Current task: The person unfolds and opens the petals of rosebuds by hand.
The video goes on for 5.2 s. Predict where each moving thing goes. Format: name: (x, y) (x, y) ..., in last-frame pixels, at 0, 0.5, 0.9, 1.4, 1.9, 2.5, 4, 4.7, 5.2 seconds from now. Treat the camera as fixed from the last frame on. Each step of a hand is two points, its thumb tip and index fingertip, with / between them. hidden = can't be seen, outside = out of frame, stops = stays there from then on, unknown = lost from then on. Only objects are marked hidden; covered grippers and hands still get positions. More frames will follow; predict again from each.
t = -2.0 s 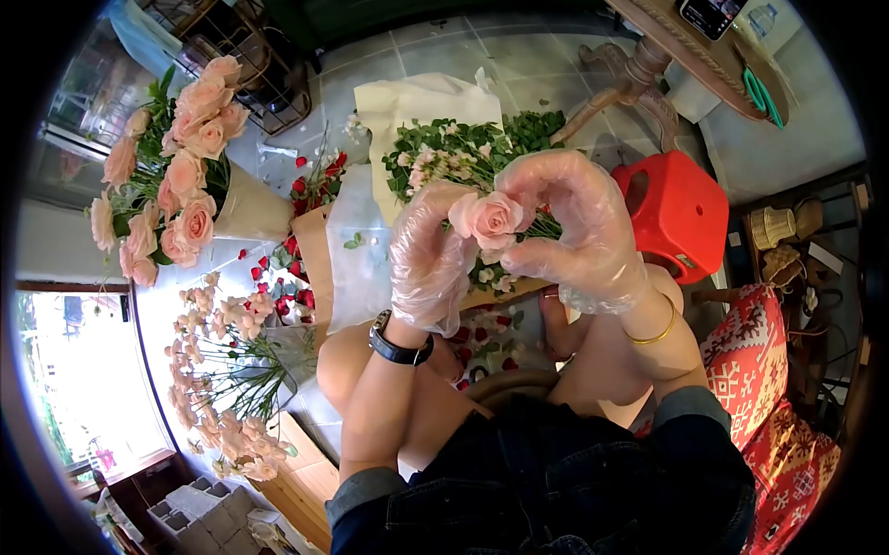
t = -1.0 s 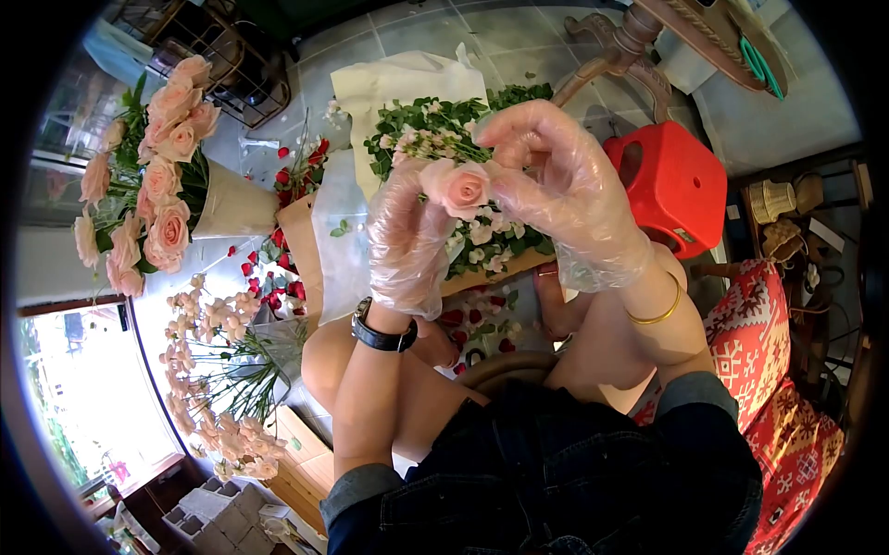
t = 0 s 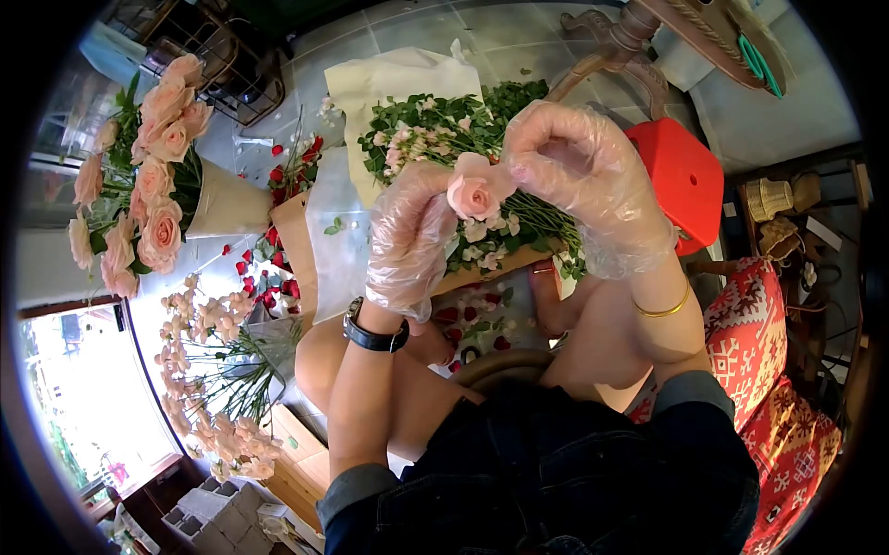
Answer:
pale pink long-stemmed rose: (476, 189) (502, 214) (502, 203) (466, 222) (437, 149) (461, 155) (478, 193) (469, 197) (460, 198)
left hand: (456, 202)/(465, 186) (468, 219)/(482, 206) (475, 218)/(470, 208) (465, 219)/(450, 191) (442, 176)/(436, 168) (460, 181)/(452, 181) (455, 196)/(454, 187) (470, 209)/(455, 188) (453, 210)/(454, 179)
right hand: (509, 173)/(519, 171) (503, 180)/(499, 181) (492, 175)/(505, 184) (513, 171)/(488, 128) (472, 183)/(475, 134) (478, 176)/(495, 149) (489, 174)/(483, 162) (501, 172)/(485, 161) (502, 174)/(485, 185)

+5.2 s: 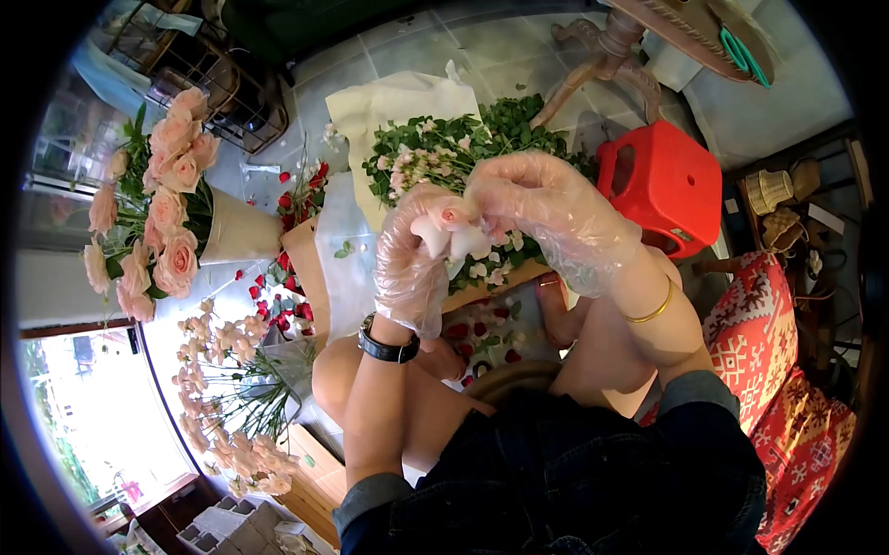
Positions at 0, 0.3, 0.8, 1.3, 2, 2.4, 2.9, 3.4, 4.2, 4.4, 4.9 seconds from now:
pale pink long-stemmed rose: (451, 222) (467, 223) (497, 249) (498, 255) (474, 232) (477, 240) (474, 246) (441, 225) (450, 203) stops
left hand: (445, 233)/(447, 204) (462, 238)/(460, 205) (483, 242)/(492, 223) (487, 270)/(500, 240) (464, 240)/(458, 202) (468, 237)/(460, 213) (446, 237)/(460, 221) (432, 234)/(422, 192) (454, 227)/(436, 187) stops
right hand: (486, 199)/(473, 209) (494, 192)/(475, 177) (499, 228)/(493, 204) (489, 208)/(489, 234) (490, 222)/(487, 190) (485, 226)/(483, 216) (484, 208)/(483, 234) (530, 129)/(505, 148) (465, 237)/(483, 199) (471, 217)/(478, 190) (477, 212)/(470, 190)

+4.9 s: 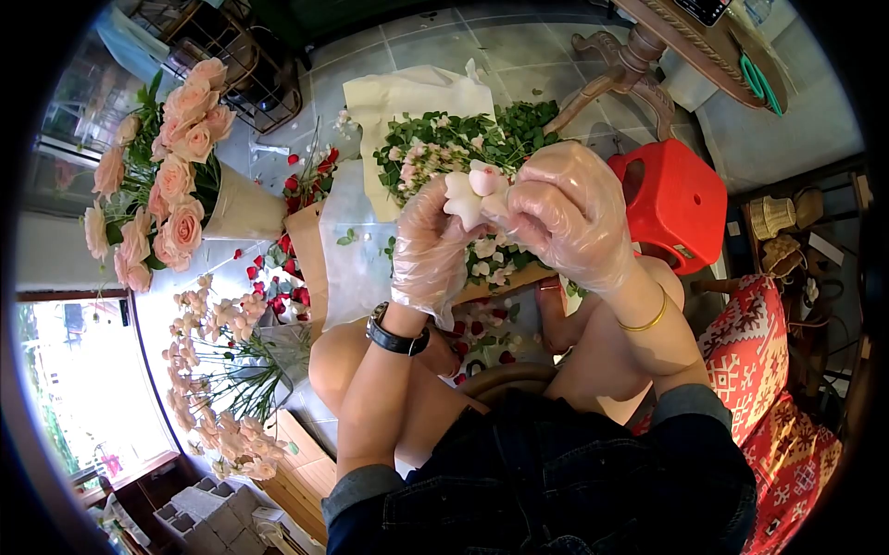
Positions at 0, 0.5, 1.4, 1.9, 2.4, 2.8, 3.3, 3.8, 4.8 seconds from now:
pale pink long-stemmed rose: (478, 190) (470, 211) (473, 197) (480, 185) (475, 189) (476, 196) (481, 197) (495, 213) (487, 223)
left hand: (475, 212)/(467, 179) (463, 221)/(450, 186) (473, 223)/(468, 194) (480, 208)/(476, 192) (474, 210)/(463, 189) (479, 218)/(464, 192) (479, 221)/(463, 196) (488, 224)/(481, 205) (486, 233)/(475, 200)
right hand: (503, 205)/(503, 181) (510, 249)/(538, 210) (496, 225)/(501, 199) (501, 201)/(505, 176) (492, 245)/(510, 222) (493, 217)/(519, 171) (501, 197)/(523, 172) (513, 188)/(526, 175) (501, 245)/(506, 187)

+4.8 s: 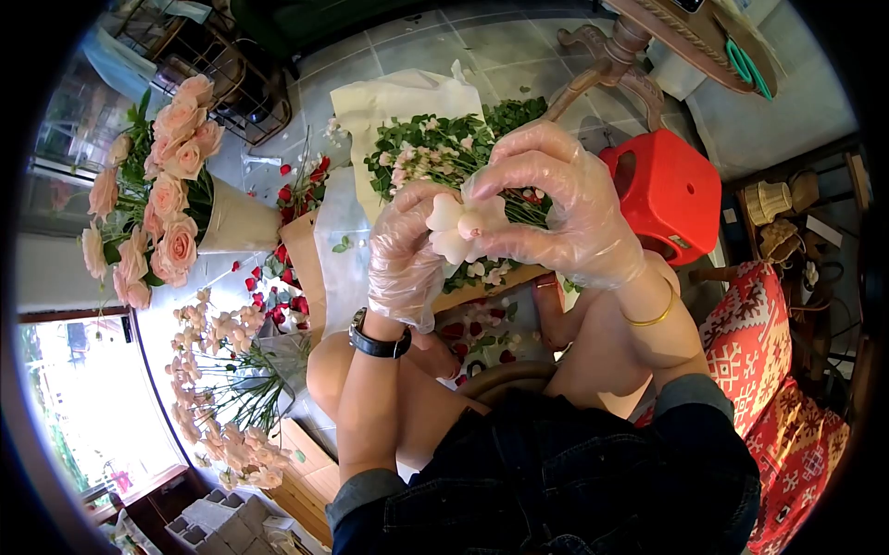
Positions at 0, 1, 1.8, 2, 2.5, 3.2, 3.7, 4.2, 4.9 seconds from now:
pale pink long-stemmed rose: (467, 228) (479, 241) (450, 230) (456, 214) (113, 165) (209, 349) hidden hidden hidden
left hand: (468, 237)/(455, 204) (477, 252)/(474, 219) (453, 239)/(438, 201) (423, 237)/(432, 209) (380, 211)/(378, 207) (426, 224)/(423, 228) (380, 269)/(371, 279) (379, 237)/(367, 228) (316, 163)/(314, 132)
right hand: (481, 248)/(481, 191) (496, 237)/(504, 213) (466, 234)/(451, 205) (437, 251)/(432, 224) unknown

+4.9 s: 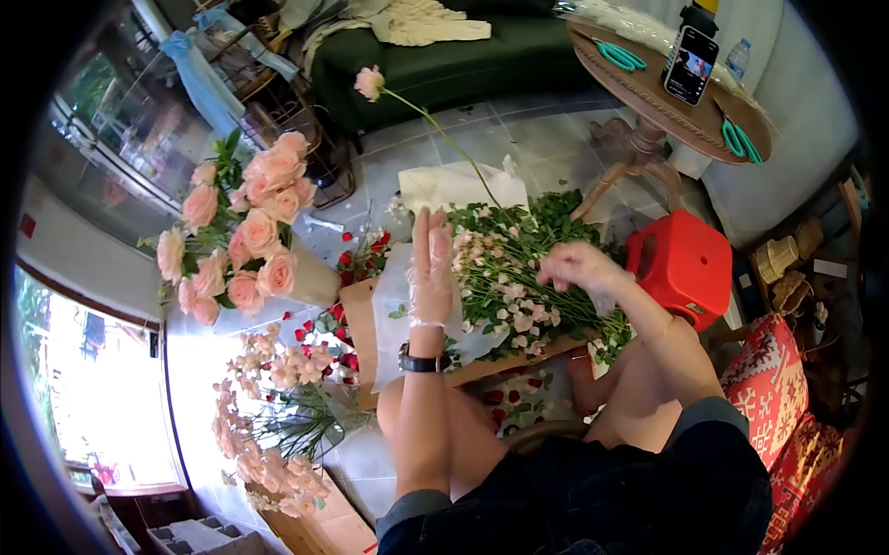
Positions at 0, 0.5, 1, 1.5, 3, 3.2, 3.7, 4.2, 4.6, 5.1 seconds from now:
pale pink long-stemmed rose: (369, 83) (398, 195) (515, 217) (521, 232) (523, 243) (526, 243) (518, 238) (526, 242) (508, 241) (529, 246)
left hand: (438, 231)/(426, 209) (416, 229)/(422, 208) (523, 250)/(525, 237) (520, 254)/(517, 243) (523, 259)/(527, 275) (520, 260)/(528, 271) (511, 257)/(522, 258) (518, 261)/(530, 266) (502, 257)/(521, 277) (514, 257)/(531, 281)
right hand: (545, 266)/(543, 277) (537, 372)/(539, 373) (542, 234)/(542, 206) (543, 272)/(550, 260) (539, 261)/(542, 250) (539, 267)/(543, 254) (538, 259)/(540, 239) (535, 265)/(541, 252) (553, 236)/(551, 219) (544, 268)/(548, 251)

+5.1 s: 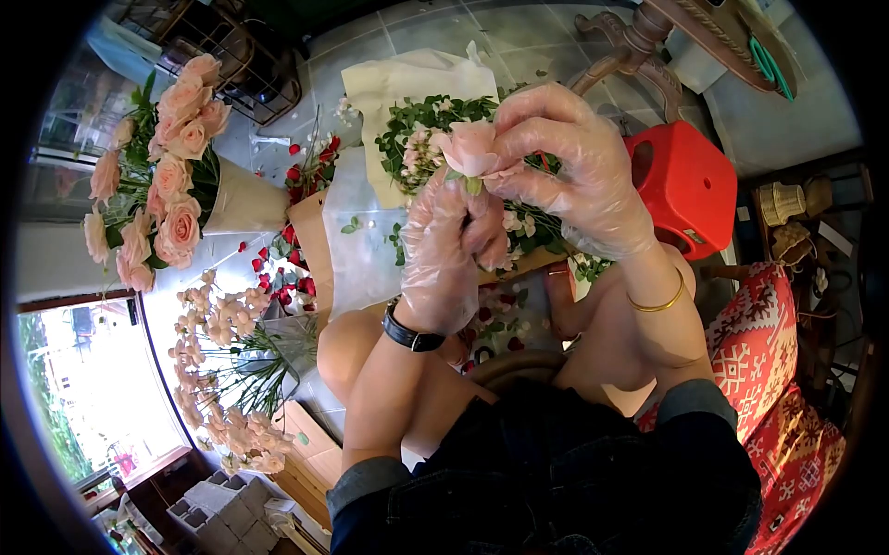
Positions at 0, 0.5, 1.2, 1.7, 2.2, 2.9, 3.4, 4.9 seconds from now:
pale pink long-stemmed rose: (469, 148) (431, 155) (469, 144) (444, 137) (460, 143) (453, 143) (462, 143) (461, 162)
left hand: (444, 167)/(476, 203) (414, 175)/(436, 220) (453, 173)/(478, 158) (445, 168)/(462, 164) (461, 178)/(461, 163) (444, 177)/(463, 191) (461, 176)/(487, 193) (472, 204)/(484, 166)
right hand: (495, 185)/(501, 157) (533, 153)/(534, 136) (488, 184)/(486, 158) (514, 157)/(521, 133) (484, 177)/(494, 159) (502, 153)/(507, 128) (499, 197)/(500, 187) (518, 216)/(520, 191)

